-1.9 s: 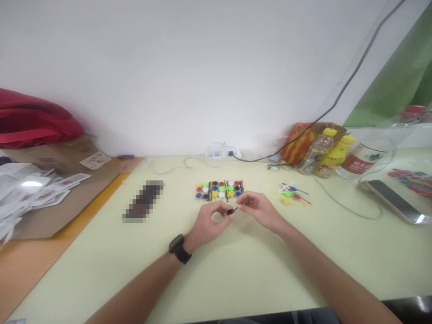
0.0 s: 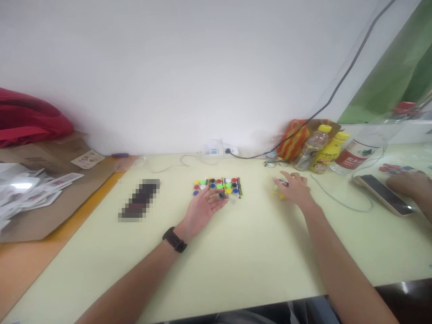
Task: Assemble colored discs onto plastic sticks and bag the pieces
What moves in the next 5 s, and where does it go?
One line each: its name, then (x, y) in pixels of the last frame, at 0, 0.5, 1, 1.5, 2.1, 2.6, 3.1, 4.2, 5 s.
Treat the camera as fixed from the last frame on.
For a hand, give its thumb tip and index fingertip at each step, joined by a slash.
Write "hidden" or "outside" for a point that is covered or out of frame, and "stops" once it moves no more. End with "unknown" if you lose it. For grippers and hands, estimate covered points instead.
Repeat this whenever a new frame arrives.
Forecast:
black plastic arrow with disc: (222, 195) (220, 206) (225, 207) (229, 218) (230, 224) stops
blue plastic arrow with disc: (285, 184) (285, 188) (250, 214) (245, 222) (238, 226) stops
green plastic arrow with disc: hidden hidden (258, 229) (250, 238) (234, 232) stops
red plastic arrow with disc: hidden hidden hidden (257, 227) (245, 230) (244, 235) stops
yellow plastic arrow with disc: (281, 196) (279, 199) (262, 236) (251, 253) (241, 246) (234, 241) (222, 247) stops
white plastic arrow with disc: hidden (277, 194) (253, 222) (236, 238) hidden hidden (213, 241) stops
clear plastic bag: hidden hidden hidden hidden hidden hidden (260, 156) (243, 163) (240, 191)
left hand: (210, 186)/(222, 191) (224, 199)/(224, 198) (229, 210)/(234, 212) (238, 222)/(244, 213) (242, 237)/(251, 223) (242, 258)/(251, 214) (242, 197)/(247, 192) (230, 177)/(224, 159) (229, 171)/(230, 160)
right hand: (276, 180)/(281, 174) (275, 200)/(274, 191) (253, 238)/(248, 210) (254, 261)/(251, 208) (243, 239)/(239, 209) (249, 225)/(242, 203) (262, 152)/(260, 152) (259, 139)/(259, 148) (234, 168)/(236, 170)

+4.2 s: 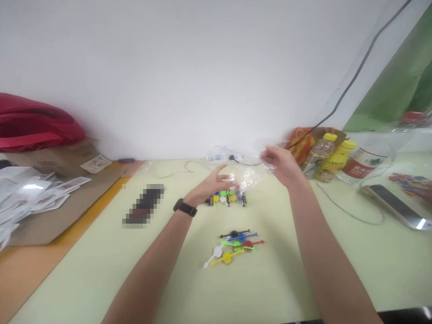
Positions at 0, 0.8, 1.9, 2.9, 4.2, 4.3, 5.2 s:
clear plastic bag: (248, 171) (246, 199) (231, 178) (238, 179) (247, 172) (247, 172) (236, 173)
left hand: (236, 184)/(229, 165) (235, 179)/(236, 167) (218, 170)/(216, 176) (222, 176)/(221, 180) (243, 193)/(246, 154) (242, 193)/(244, 155) (239, 189)/(241, 158)
right hand: (265, 147)/(265, 156) (240, 176)/(242, 178) (246, 181)/(240, 184) (258, 179)/(260, 183) (256, 162)/(259, 167) (257, 158)/(259, 160) (240, 156)/(231, 172)

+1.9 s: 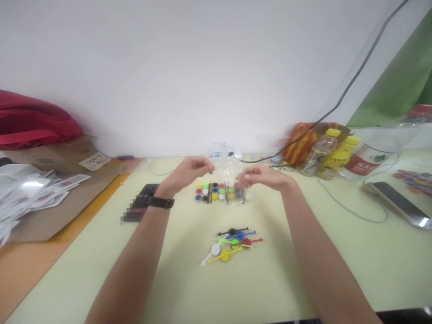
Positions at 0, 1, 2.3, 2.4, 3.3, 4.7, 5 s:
clear plastic bag: (228, 176) (235, 176) (244, 170) (244, 170) (233, 171) (218, 168) (216, 163)
left hand: (215, 167)/(213, 173) (219, 173)/(218, 178) (240, 191)/(243, 151) (239, 191)/(241, 152) (237, 187)/(238, 155) (213, 181)/(211, 156) (212, 178)/(215, 161)
right hand: (244, 179)/(237, 181) (256, 176)/(258, 180) (254, 159)/(257, 164) (255, 155)/(257, 157) (238, 153)/(228, 169) (230, 216)/(233, 220) (239, 242)/(241, 230)

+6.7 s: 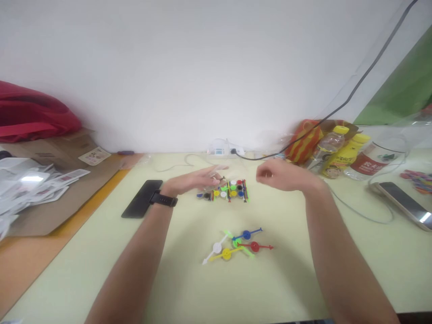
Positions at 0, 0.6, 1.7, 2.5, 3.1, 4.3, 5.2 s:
black plastic arrow with disc: (220, 180) (219, 179) hidden (224, 182) (224, 185) (224, 183) (209, 216)
blue plastic arrow with disc: (246, 235) (247, 233) hidden (261, 157) (262, 161) (233, 183) (217, 218)
clear plastic bag: (221, 180) (221, 179) hidden (227, 183) (226, 185) (223, 187) (218, 223)
right hand: (262, 182)/(262, 186) (247, 244)/(243, 230) (253, 180)/(256, 186) (264, 157)/(263, 156) (265, 156)/(263, 156) (242, 167)/(240, 176) (247, 217)/(255, 216)

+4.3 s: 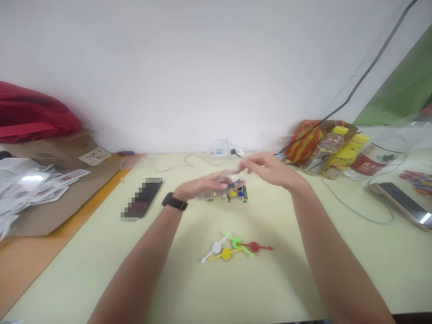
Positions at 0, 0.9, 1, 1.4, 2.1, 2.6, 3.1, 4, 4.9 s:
black plastic arrow with disc: (224, 184) (209, 217) (210, 218) (202, 222) (216, 211) (227, 210) (233, 211) hidden (223, 216)
blue plastic arrow with disc: (233, 184) (216, 218) (216, 220) (211, 224) (221, 212) (228, 213) (236, 214) hidden hidden
green plastic arrow with disc: (236, 243) (236, 243) (236, 243) (236, 243) (236, 243) (236, 243) (244, 239) (233, 194) (227, 211)
red plastic arrow with disc: (254, 247) (254, 247) (254, 247) (254, 247) (254, 247) (257, 247) (267, 236) hidden (236, 170)
clear plastic bag: (223, 187) (218, 223) (219, 225) (209, 228) (221, 212) (224, 201) (230, 203) stops
left hand: (230, 188)/(242, 171) (231, 212)/(232, 207) (229, 217)/(231, 211) (231, 199)/(232, 201) (213, 200)/(226, 197) (232, 209)/(227, 200) (239, 226)/(237, 202) (237, 220)/(239, 216) (241, 220)/(238, 216)
right hand: (242, 167)/(239, 176) (247, 217)/(254, 216) (241, 226)/(255, 224) (237, 216)/(236, 220) (224, 202)/(222, 209) (253, 245)/(255, 247) (264, 239)/(266, 248) (247, 184)/(250, 192) (240, 166)/(257, 180)

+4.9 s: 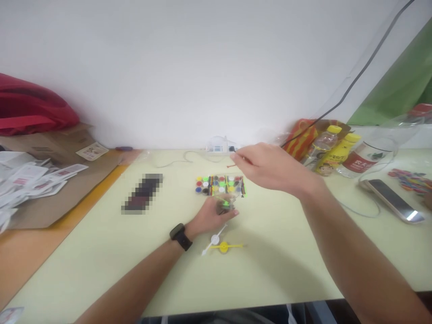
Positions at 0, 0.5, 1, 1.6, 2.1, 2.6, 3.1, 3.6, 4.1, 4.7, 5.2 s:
red plastic arrow with disc: (234, 165) (242, 169) (233, 179) (232, 190) (234, 200) hidden hidden hidden hidden hidden (230, 204)
yellow plastic arrow with disc: (224, 247) (224, 247) (224, 247) (224, 247) (225, 247) (249, 185) (238, 190) (232, 193) hidden hidden (232, 197)
white plastic arrow with disc: (215, 239) (215, 239) (215, 239) (215, 239) (215, 239) (215, 239) (215, 239) (215, 239) (227, 214) (226, 185) (228, 195)
right hand: (238, 160)/(254, 173) (239, 162)/(235, 168) (242, 172)/(239, 168) (243, 180)/(241, 184) (237, 246)/(229, 251) (263, 184)/(257, 181) (241, 181)/(230, 174) (222, 230)/(223, 238) (232, 211)/(229, 212) (232, 187)/(227, 182) (256, 168)/(255, 171)

